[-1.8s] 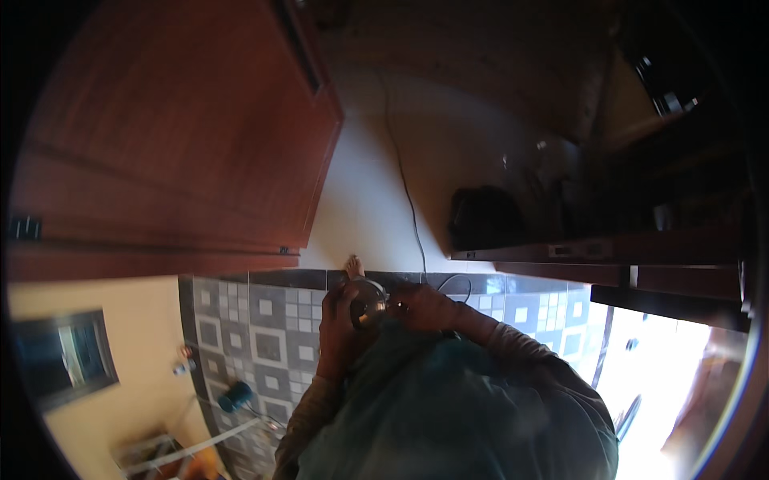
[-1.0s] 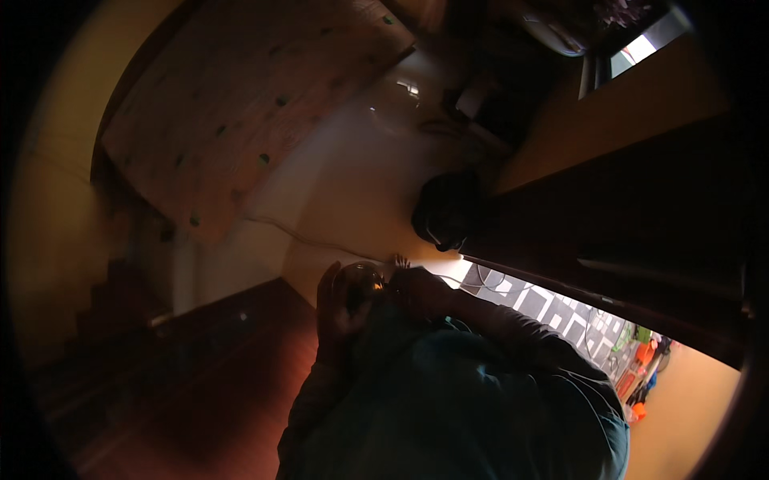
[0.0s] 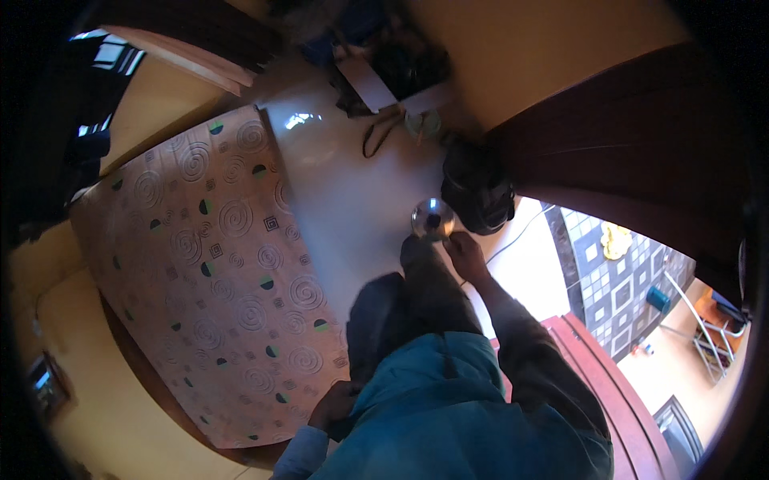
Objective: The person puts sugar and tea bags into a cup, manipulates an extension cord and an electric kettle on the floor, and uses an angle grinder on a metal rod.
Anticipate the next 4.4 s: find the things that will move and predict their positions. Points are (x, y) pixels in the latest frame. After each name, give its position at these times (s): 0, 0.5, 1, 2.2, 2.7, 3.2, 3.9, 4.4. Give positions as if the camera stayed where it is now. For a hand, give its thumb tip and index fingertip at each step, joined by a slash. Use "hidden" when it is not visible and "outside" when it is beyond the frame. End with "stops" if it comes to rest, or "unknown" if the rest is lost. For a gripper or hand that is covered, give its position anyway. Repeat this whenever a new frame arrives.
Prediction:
steel mug: (433, 222) (397, 169) (399, 162) (401, 154) stops
steel mug lid with black knob: (433, 220) (397, 169) (399, 158) (363, 140) stops
pink-handled spoon: hidden (418, 128) (418, 128) (445, 120) (443, 121) (444, 121) (428, 133) (432, 135)
pale green container lid: (422, 121) (422, 121) (422, 121) (422, 121) (421, 125) (422, 126) (336, 131) (315, 120)
left hand: (370, 396)/(369, 391) (379, 183)/(376, 169) (399, 167)/(400, 154) (398, 126)/(392, 119) (410, 126)/(403, 114) (410, 127)/(403, 115) (324, 141)/(318, 139) (300, 129)/(293, 126)
right hand: (446, 245)/(449, 239) (405, 184)/(408, 181) (403, 175)/(405, 173) (441, 125)/(448, 127) (435, 127)/(448, 128) (437, 127)/(444, 129) (433, 144)/(438, 142) (439, 136)/(443, 138)

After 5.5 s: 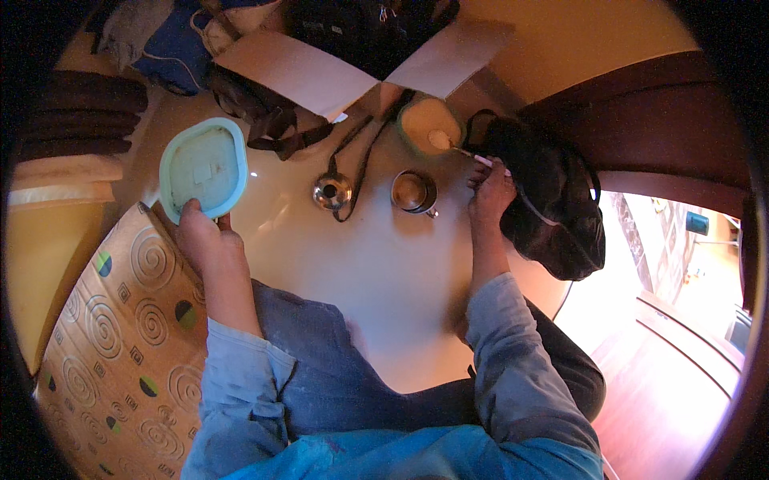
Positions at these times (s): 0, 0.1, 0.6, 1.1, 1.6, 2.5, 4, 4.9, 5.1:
pink-handled spoon: (470, 155) (474, 165) (439, 198) (462, 142) (467, 151) (462, 146) (434, 198) stops
pale green container lid: (203, 170) (208, 167) (207, 164) (201, 170) (205, 168) (196, 169) (221, 181) (430, 131) (422, 133)
left hand: (190, 196)/(188, 195) (194, 194)/(191, 192) (196, 191)/(192, 190) (192, 200)/(180, 198) (195, 198)/(181, 195) (186, 199)/(180, 195) (214, 208)/(209, 206) (407, 134)/(388, 113) (402, 132)/(383, 114)
right hand: (499, 159)/(486, 159) (501, 169)/(488, 170) (449, 205)/(448, 198) (470, 141)/(468, 142) (488, 156)/(479, 154) (476, 157)/(473, 151) (439, 200)/(442, 195) (462, 120)/(465, 105) (445, 119)/(450, 103)

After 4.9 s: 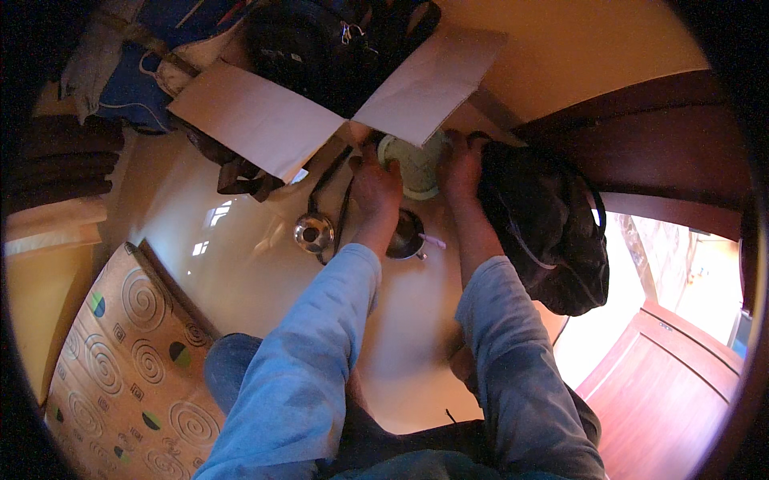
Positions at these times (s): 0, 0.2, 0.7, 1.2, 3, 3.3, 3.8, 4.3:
pale green container lid: (415, 162) (406, 164) (389, 167) (414, 165) stops
black shoulder bag with badges: (317, 50) (317, 50) (317, 50) (317, 50) outside (353, 2) outside outside
left hand: (390, 164)/(369, 142) (385, 161)/(364, 142) (372, 165)/(356, 146) (263, 245)/(247, 226) (272, 248)/(221, 240) (272, 244)/(221, 235) (276, 239)/(225, 231) (279, 238)/(228, 232)
right hand: (451, 145)/(454, 127) (433, 144)/(437, 125) (395, 148)/(413, 114) (471, 92)/(482, 72) outside outside unknown

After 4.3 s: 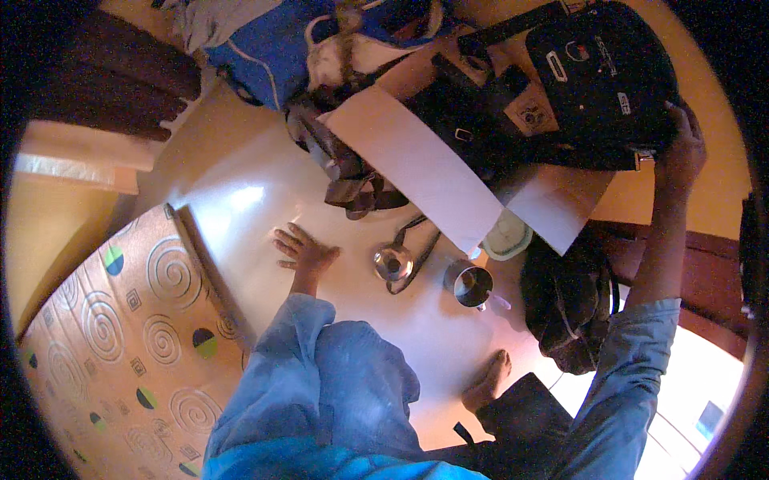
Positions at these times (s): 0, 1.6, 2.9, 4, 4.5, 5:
black shoulder bag with badges: (601, 84) (718, 235) (686, 229) (682, 173) (495, 113) (488, 152)
black plastic bag: (454, 126) (454, 126) (431, 126) (464, 84) (332, 107) (355, 306)
left hand: (339, 249)/(286, 227) (444, 110)/(455, 99) (429, 110)/(423, 102) (463, 11)/(445, 17) outside (327, 287)/(336, 287)
right hand: (671, 104)/(667, 94) (717, 297)/(732, 300) (706, 282)/(721, 280) (701, 189)/(709, 192) (520, 108)/(539, 90) (506, 307)/(502, 289)

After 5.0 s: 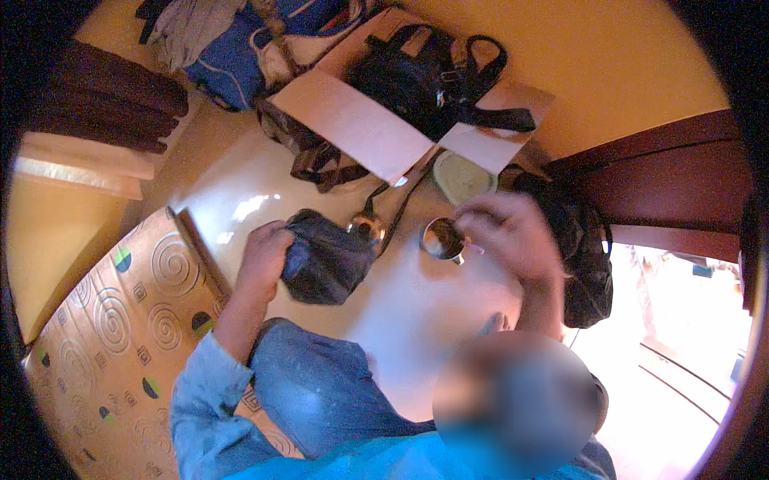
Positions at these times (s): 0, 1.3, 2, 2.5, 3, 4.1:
black plastic bag: (324, 257) (352, 245) (341, 237) (334, 239) (336, 236) (330, 232)
left hand: (294, 237)/(303, 237) (316, 259)/(308, 243) (312, 245)/(298, 213) (308, 229)/(304, 225) (304, 236)/(311, 225) (325, 252)/(327, 212)
right hand: (455, 226)/(451, 212) (370, 247)/(366, 233) (347, 225)/(355, 218) (333, 235)/(337, 227) (318, 240)/(325, 229) (358, 238)/(348, 244)

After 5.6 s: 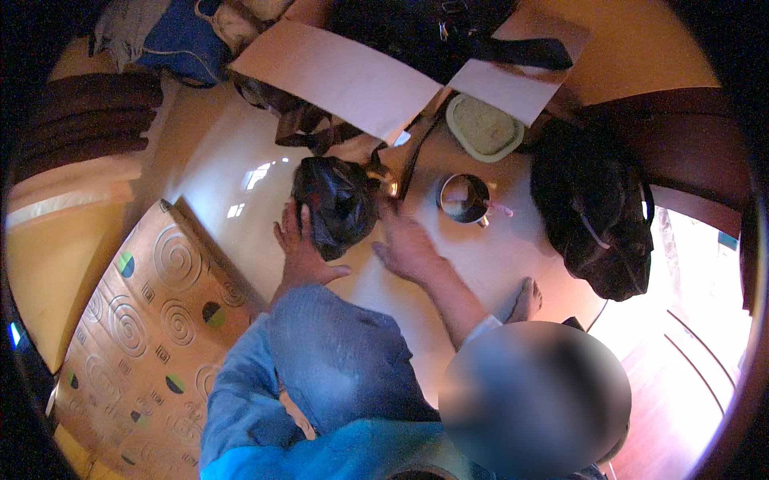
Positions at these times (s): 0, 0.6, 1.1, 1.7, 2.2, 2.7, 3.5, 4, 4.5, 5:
steel mug: (464, 198) (464, 198) (464, 198) (461, 199) (470, 213) (662, 395) hidden hidden hidden hidden
steel mug lid with black knob: (382, 182) (382, 182) (382, 182) (378, 185) (394, 194) (513, 458) hidden hidden hidden hidden
pink-handled spoon: (493, 205) (493, 205) (493, 205) (490, 205) (502, 224) (688, 419) hidden hidden hidden hidden
black plastic bag: (334, 204) (159, 135) (356, 8) (359, 2) (359, 2) (359, 2) hidden hidden hidden hidden
white tea bag: (457, 197) (457, 197) (457, 197) (459, 194) (472, 204) hidden hidden hidden hidden hidden
left hand: (337, 252)/(297, 206) (141, 147)/(129, 145) outside (373, 202)/(372, 173) (375, 205)/(380, 187) (444, 424)/(456, 408) unknown
right hand: (378, 238)/(375, 210) (471, 246)/(471, 244) (477, 240)/(482, 235) (470, 230)/(480, 206) (476, 245)/(476, 220) (611, 417)/(615, 379) unknown

